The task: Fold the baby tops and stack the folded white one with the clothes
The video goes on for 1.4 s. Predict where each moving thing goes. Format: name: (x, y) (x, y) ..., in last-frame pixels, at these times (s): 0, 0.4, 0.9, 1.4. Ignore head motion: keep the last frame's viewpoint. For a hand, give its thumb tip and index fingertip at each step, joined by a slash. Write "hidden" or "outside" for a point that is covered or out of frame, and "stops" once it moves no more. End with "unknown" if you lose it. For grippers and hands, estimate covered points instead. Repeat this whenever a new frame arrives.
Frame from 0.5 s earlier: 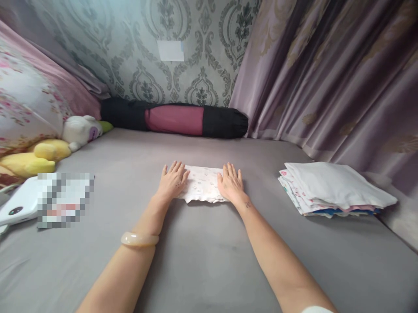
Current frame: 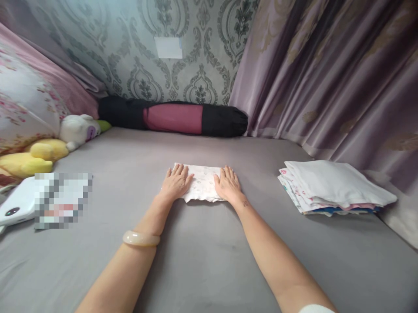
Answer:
left hand: (191, 176)/(188, 168) (198, 177)/(195, 170) (198, 178)/(196, 170) (173, 172)/(176, 170)
right hand: (216, 175)/(222, 169) (212, 176)/(217, 168) (211, 178)/(215, 170) (199, 178)/(203, 169)

